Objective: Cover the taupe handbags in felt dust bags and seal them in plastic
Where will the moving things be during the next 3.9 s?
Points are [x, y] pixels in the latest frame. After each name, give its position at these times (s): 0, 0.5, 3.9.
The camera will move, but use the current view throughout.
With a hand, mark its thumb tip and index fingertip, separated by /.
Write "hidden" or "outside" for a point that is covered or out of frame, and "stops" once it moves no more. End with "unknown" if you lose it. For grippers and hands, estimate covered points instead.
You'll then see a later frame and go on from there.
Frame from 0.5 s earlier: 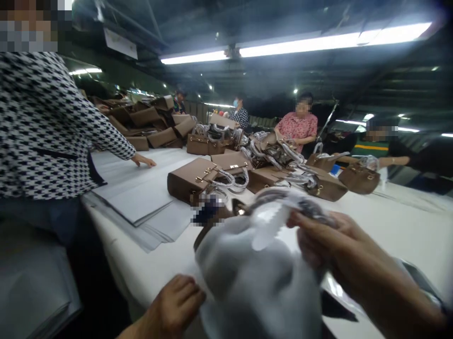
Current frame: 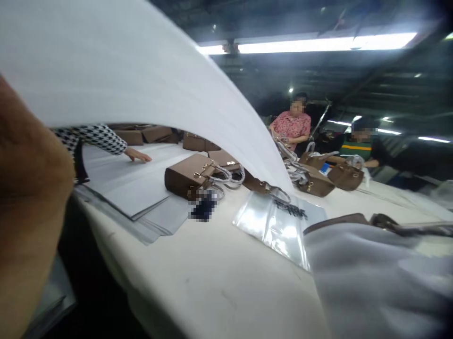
taupe handbag wrapped in white sheet: [305, 294] [367, 335] [300, 307]
long white foam sheet: [206, 222] [204, 190] [225, 191]

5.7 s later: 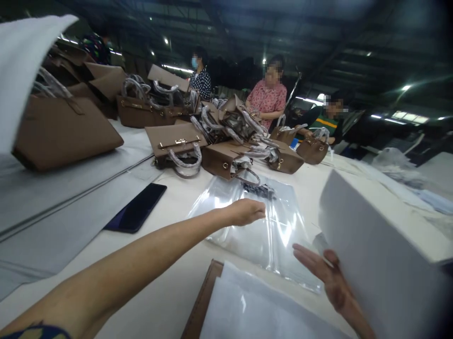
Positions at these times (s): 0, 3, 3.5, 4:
beige cardboard sheet: [382, 254] hidden [291, 228] [289, 219]
clear plastic bag: [255, 228] [244, 221] [245, 219] [248, 213]
left hand: [264, 218]/[259, 221] [274, 222]/[271, 223] [281, 222]/[277, 226] [277, 225]/[269, 227]

